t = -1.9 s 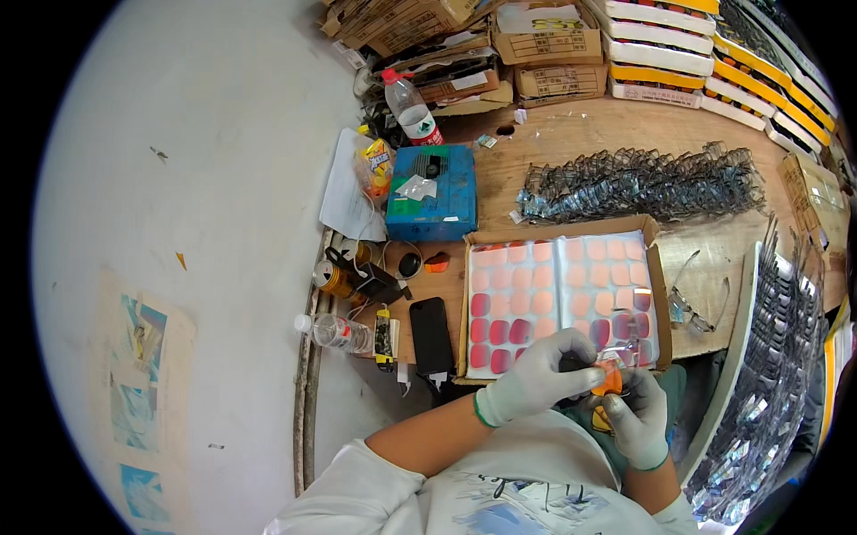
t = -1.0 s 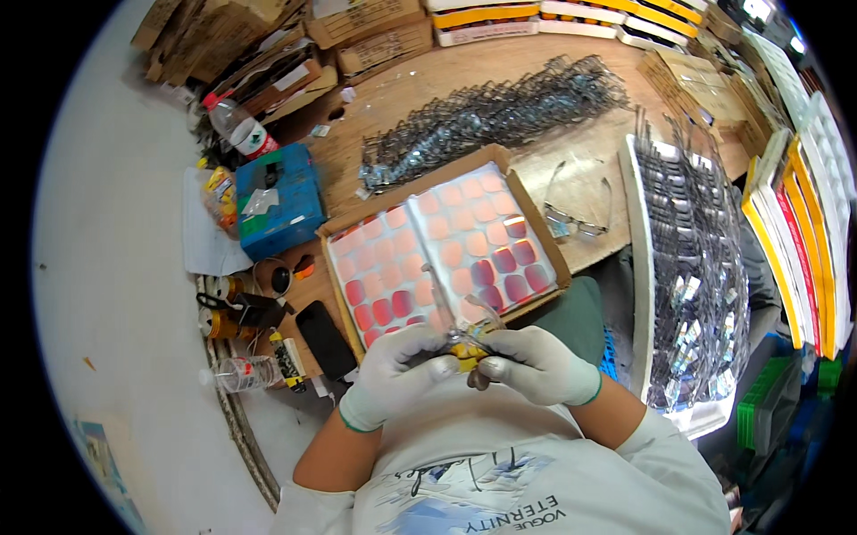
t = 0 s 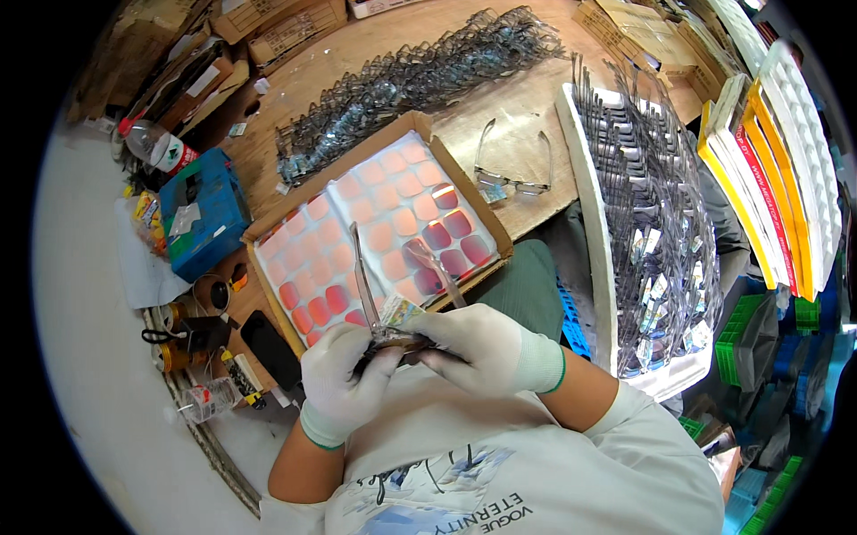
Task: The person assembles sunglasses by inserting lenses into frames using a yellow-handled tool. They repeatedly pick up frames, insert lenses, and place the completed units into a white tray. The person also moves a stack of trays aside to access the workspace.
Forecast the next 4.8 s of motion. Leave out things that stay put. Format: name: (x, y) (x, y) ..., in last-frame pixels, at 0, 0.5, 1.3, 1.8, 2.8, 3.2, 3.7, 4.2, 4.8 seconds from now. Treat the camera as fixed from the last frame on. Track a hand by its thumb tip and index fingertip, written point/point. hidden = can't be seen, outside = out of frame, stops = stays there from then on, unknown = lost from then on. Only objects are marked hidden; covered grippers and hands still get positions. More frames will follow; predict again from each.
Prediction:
gray-framed sunglasses: (402, 341) (520, 184) (520, 230) (512, 270) (568, 207) (520, 184) stops
gray-framed sunglasses: (513, 185) (513, 185) (505, 224) (493, 264) (549, 188) (510, 184) (517, 179) stops
gray-framed sunglasses: hidden hidden hidden hidden hidden hidden (287, 174) (228, 170) (242, 302)
left hand: (395, 351)/(385, 343) (401, 304)/(402, 288) (454, 267)/(447, 250) (461, 299)/(464, 291) (392, 278)/(376, 252) (365, 271)/(357, 257) (283, 157)/(291, 164) (245, 160)/(241, 162) (259, 306)/(250, 285)
right hand: (428, 353)/(413, 338) (518, 195)/(509, 177) (520, 233)/(508, 205) (508, 280)/(490, 235) (556, 197)/(551, 175) (528, 198)/(516, 183) (521, 189)/(514, 148) (303, 311)/(302, 303) (298, 305)/(300, 292)

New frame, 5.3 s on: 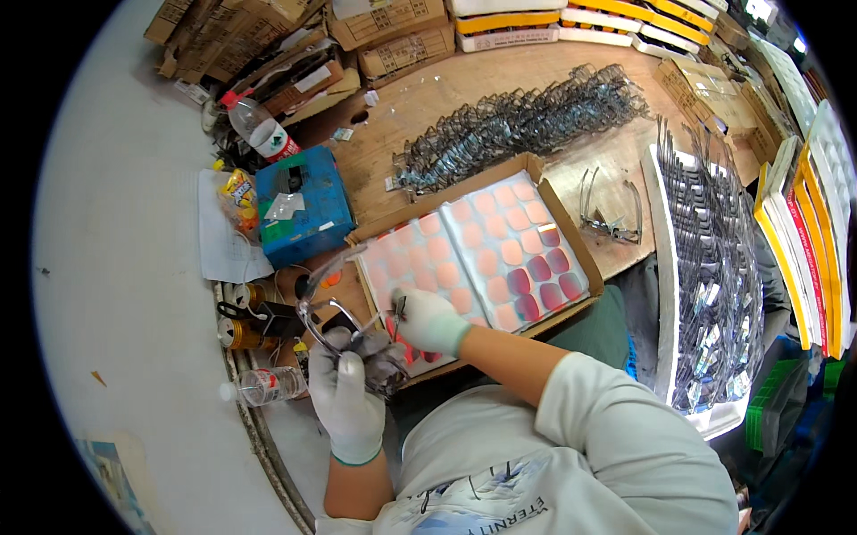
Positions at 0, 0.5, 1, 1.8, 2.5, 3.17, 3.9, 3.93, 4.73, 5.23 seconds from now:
gray-framed sunglasses: (348, 342) (457, 373) (480, 373) (491, 360) (510, 369) (519, 366) (551, 371) (560, 377) (597, 300) (606, 326)
orange mirrored lens: (399, 308) (511, 295) (506, 310) (495, 361) (513, 375) (519, 372) hidden hidden (600, 329) (600, 351)
orange mirrored lens: (548, 235) (548, 235) (548, 235) (548, 235) (548, 235) (548, 235) (548, 235) (548, 235) (549, 233) (531, 279)
left hand: (343, 354)/(344, 332) (443, 389)/(454, 377) (468, 388)/(482, 378) (480, 373)/(491, 369) (502, 390)/(504, 375) (496, 385)/(509, 377) (537, 388)/(533, 374) (543, 391)/(541, 377) (548, 246)/(531, 230) (530, 283)/(520, 279)
right hand: (404, 326)/(398, 324) (510, 323)/(512, 299) (524, 339)/(515, 322) (514, 347)/(505, 354) (533, 371)/(520, 371) (536, 382)/(534, 372) (567, 374)/(576, 329) (573, 385)/(577, 347) (600, 343)/(595, 281) (601, 355)/(595, 306)

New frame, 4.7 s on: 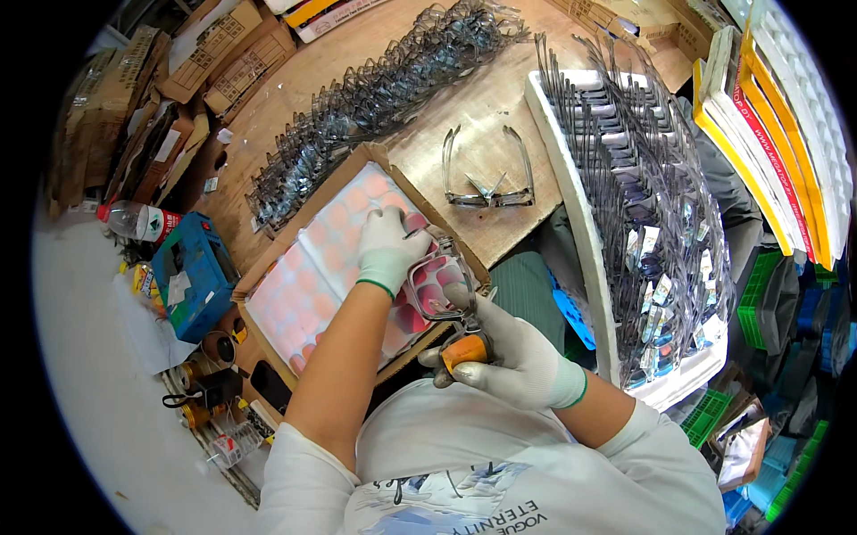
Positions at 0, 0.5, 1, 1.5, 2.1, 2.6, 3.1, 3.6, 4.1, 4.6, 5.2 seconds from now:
gray-framed sunglasses: (453, 318) (464, 354) (391, 395) (399, 394) (398, 413) (387, 399) (391, 391) (397, 382) (501, 207) hidden hidden
bunch of nested sunglasses: hidden hidden hidden hidden hidden hidden hidden hidden (486, 207) (487, 192) (433, 382)
orange mirrored lens: (463, 353) (463, 385) hidden hidden hidden hidden hidden hidden hidden hidden hidden
orange mirrored lens: (416, 223) (362, 314) (402, 402) (410, 396) (407, 412) (394, 404) (398, 389) (400, 384) hidden hidden hidden
left hand: (422, 236)/(401, 222) (370, 317)/(363, 313) (370, 418)/(370, 386) (381, 418)/(382, 393) (392, 440)/(378, 421) (375, 413)/(384, 403) (383, 411)/(380, 394) (384, 399)/(377, 379) (384, 355)/(378, 334) (377, 354)/(374, 336) (413, 416)/(404, 357)
right hand: (463, 374)/(451, 290) (467, 388)/(443, 334) (406, 427)/(394, 409) (421, 410)/(406, 404) (419, 427)/(414, 415) (406, 420)/(403, 414) (406, 417)/(405, 400) (416, 404)/(398, 385) (500, 223)/(484, 191) (499, 204)/(484, 180) (433, 397)/(411, 355)

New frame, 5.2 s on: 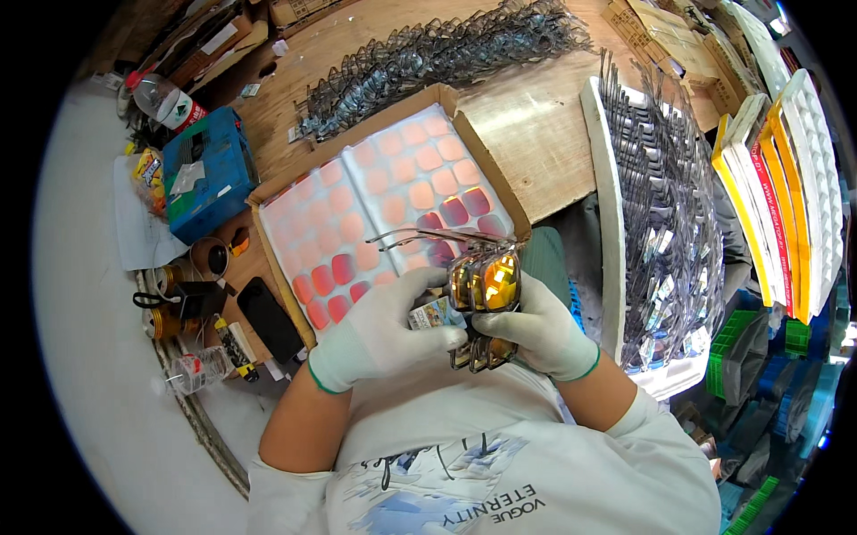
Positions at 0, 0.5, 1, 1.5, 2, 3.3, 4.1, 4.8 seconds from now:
bunch of nested sunglasses: (482, 308) (476, 319) (471, 322) (469, 323) (453, 338) (545, 382) (626, 382) (622, 381)
left hand: (459, 338)/(451, 280) (445, 344)/(446, 314) (432, 329)/(426, 325) (429, 337)/(436, 312) (420, 329)/(433, 304) (580, 395)/(579, 336) (538, 376)/(543, 347) (535, 372)/(533, 348)
right hand: (483, 322)/(461, 278) (477, 337)/(459, 295) (477, 338)/(468, 297) (476, 341)/(459, 299) (467, 356)/(439, 333) (558, 395)/(569, 368) (632, 397)/(633, 382) (627, 407)/(624, 385)

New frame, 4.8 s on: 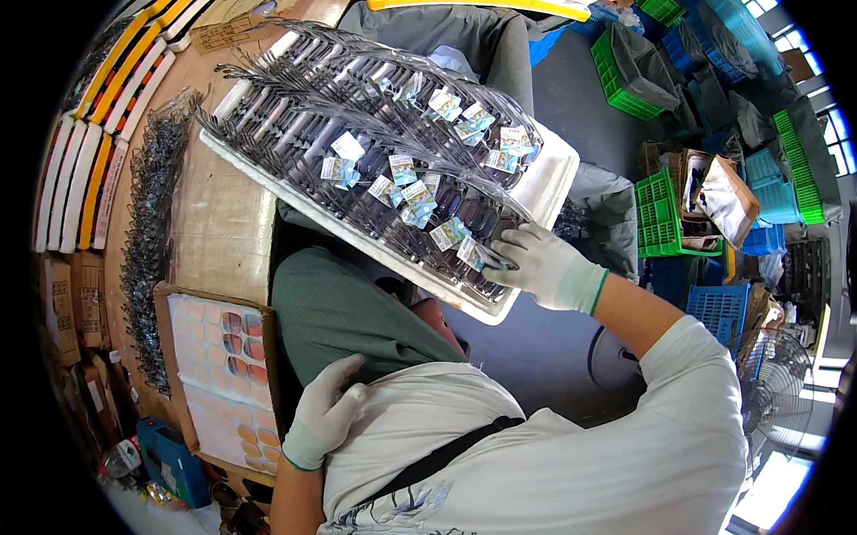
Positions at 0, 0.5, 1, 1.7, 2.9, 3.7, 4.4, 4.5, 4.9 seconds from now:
bunch of nested sunglasses: (494, 265) (508, 251) hidden hidden hidden hidden hidden hidden hidden
gray-framed sunglasses: hidden hidden (169, 389) (190, 440) (264, 484) (248, 472) (273, 490) (271, 488) (241, 467)
orange mirrored lens: hidden hidden (256, 441) (267, 442) (212, 431) (247, 475) (276, 490) (274, 490) (244, 471)
left hand: (360, 389)/(357, 362) (324, 385)/(321, 355) (162, 391)/(165, 392) (197, 432)/(190, 430) (264, 497)/(265, 475) (252, 486)/(259, 468) (277, 499)/(280, 480) (275, 502)/(278, 485) (252, 483)/(250, 466)
right hand: (524, 280)/(492, 273) (519, 250)/(534, 202) (298, 281)/(297, 237) (263, 437)/(249, 427) (227, 434)/(216, 436) (240, 464)/(235, 454) (275, 480)/(271, 472) (277, 481)/(271, 473) (245, 467)/(241, 457)

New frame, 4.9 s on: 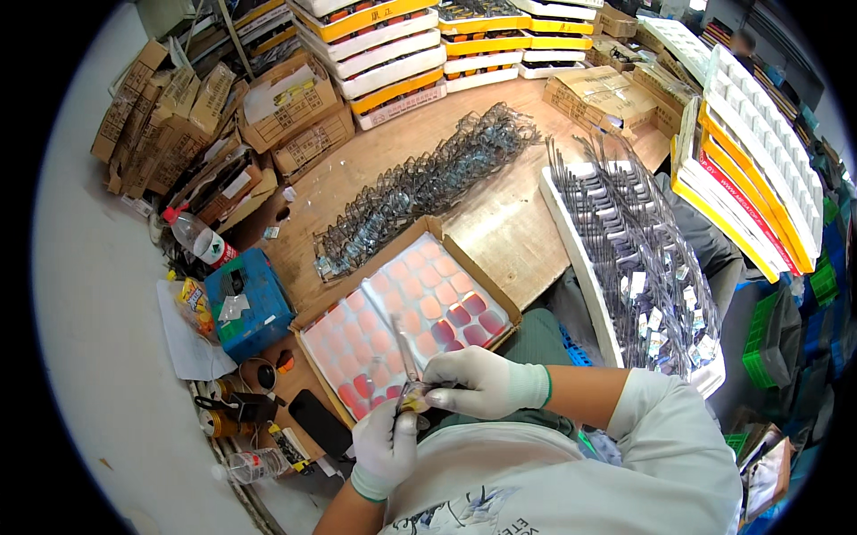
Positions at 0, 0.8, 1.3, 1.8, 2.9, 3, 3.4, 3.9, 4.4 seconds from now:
gray-framed sunglasses: (412, 396) (482, 392) (497, 336) (489, 341) (451, 390) (452, 393) (452, 399) stops
orange mirrored lens: (415, 401) (474, 377) (508, 361) hidden hidden hidden hidden hidden hidden
orange mirrored lens: hidden hidden hidden (406, 355) (453, 395) (454, 398) (455, 406) (448, 409) (454, 405)
left hand: (408, 414)/(409, 401) (473, 404)/(466, 398) (436, 344)/(417, 335) (420, 356)/(413, 348) (439, 399)/(439, 388) (442, 404)/(440, 391) (444, 418)/(439, 407) (439, 408)/(441, 403) (449, 416)/(443, 404)
right hand: (435, 401)/(428, 390) (490, 391)/(495, 356) (511, 373)/(509, 311) (495, 368)/(485, 329) (466, 405)/(453, 399) (467, 410)/(456, 399) (470, 414)/(459, 406) (463, 416)/(456, 408) (463, 414)/(460, 405)

